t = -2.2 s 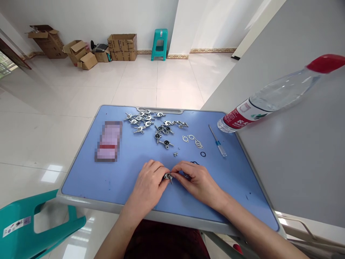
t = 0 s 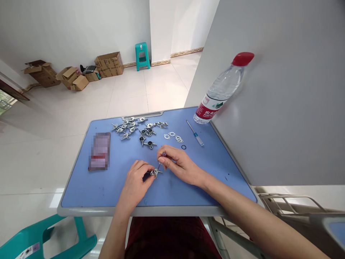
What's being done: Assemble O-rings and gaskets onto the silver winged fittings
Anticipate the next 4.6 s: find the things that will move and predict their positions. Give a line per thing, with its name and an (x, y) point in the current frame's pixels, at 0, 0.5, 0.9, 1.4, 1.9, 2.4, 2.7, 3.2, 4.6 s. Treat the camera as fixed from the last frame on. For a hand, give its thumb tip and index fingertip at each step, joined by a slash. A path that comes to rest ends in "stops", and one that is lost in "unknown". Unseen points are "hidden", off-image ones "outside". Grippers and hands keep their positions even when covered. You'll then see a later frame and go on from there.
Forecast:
right hand: (159, 157)/(160, 164) (160, 165)/(148, 159) (158, 163)/(151, 161) (160, 163)/(149, 159) (160, 165)/(148, 158) (158, 166)/(146, 157) (158, 165)/(148, 160) (159, 165)/(150, 161) (162, 166)/(150, 163)

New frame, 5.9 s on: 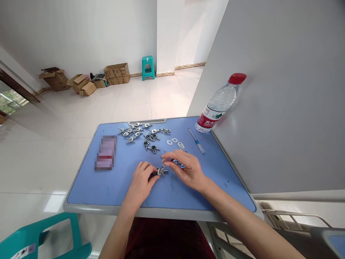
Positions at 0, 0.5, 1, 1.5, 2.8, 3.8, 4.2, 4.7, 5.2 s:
left hand: (157, 175)/(158, 176) (158, 174)/(158, 177) (160, 175)/(161, 171) (160, 173)/(160, 174) (161, 171)/(162, 170) (161, 173)/(164, 173) stops
right hand: (166, 162)/(162, 160) (163, 166)/(157, 167) (162, 168)/(153, 162) (162, 168)/(155, 167) (167, 164)/(159, 165) (168, 167)/(156, 163) (166, 165)/(161, 163) (165, 166)/(160, 167) (165, 165)/(162, 167)

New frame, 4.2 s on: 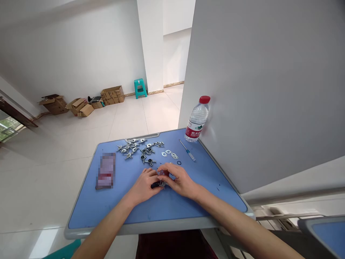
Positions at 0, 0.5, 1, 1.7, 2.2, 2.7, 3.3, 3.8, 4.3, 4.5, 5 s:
right hand: (161, 175)/(157, 174) (160, 176)/(156, 177) (160, 175)/(158, 178) (161, 175)/(155, 174) (159, 175)/(163, 176) (163, 176)/(153, 173) (162, 174)/(154, 176) (160, 173)/(158, 176) (162, 174)/(156, 175) (162, 174)/(156, 176) (160, 174)/(159, 178)

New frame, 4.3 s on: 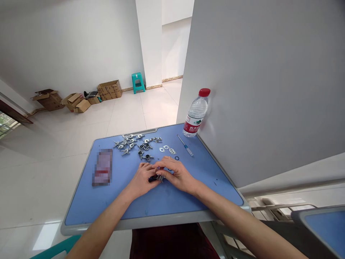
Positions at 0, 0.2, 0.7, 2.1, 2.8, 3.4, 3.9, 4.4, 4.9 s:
right hand: (158, 170)/(153, 171) (158, 170)/(152, 172) (157, 171)/(156, 174) (154, 169)/(157, 170) (161, 164)/(165, 166) (161, 167)/(160, 169) (159, 164)/(162, 167) (163, 164)/(153, 162) (161, 162)/(163, 165)

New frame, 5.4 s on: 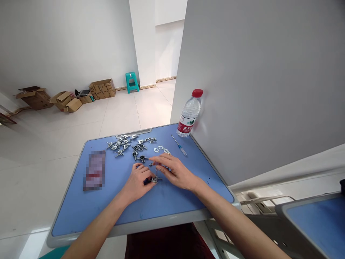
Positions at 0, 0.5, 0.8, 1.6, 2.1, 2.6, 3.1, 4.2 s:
small clear-handled screwdriver: (157, 170) (158, 170) (158, 170) (158, 170) (156, 172) (156, 173) (154, 175) (150, 177)
right hand: (158, 165)/(148, 161) (158, 163)/(154, 165) (157, 164)/(155, 167) (156, 164)/(157, 166) (155, 168)/(156, 171) (155, 169)/(156, 172) (154, 173)/(151, 176) (154, 173)/(148, 176)

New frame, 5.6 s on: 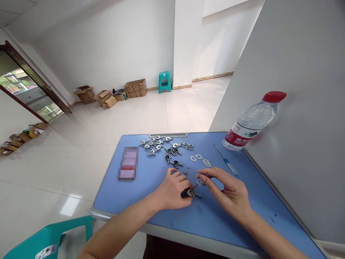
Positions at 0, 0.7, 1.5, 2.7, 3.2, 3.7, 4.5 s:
silver winged fitting with black lever: (190, 193) (190, 192) (189, 191) (138, 152) hidden hidden hidden
small clear-handled screwdriver: (198, 182) (201, 183) (199, 185) (206, 170) (208, 169) (232, 167) (226, 168)
left hand: (190, 196)/(192, 192) (190, 193)/(192, 192) (189, 194)/(190, 192) (143, 150)/(143, 150) (143, 154)/(144, 150) (158, 161)/(165, 155) (167, 166)/(164, 163)
right hand: (202, 175)/(199, 175) (204, 175)/(198, 176) (203, 181)/(194, 182) (213, 161)/(206, 160) (211, 161)/(205, 159) (234, 149)/(222, 149) (225, 151)/(216, 151)

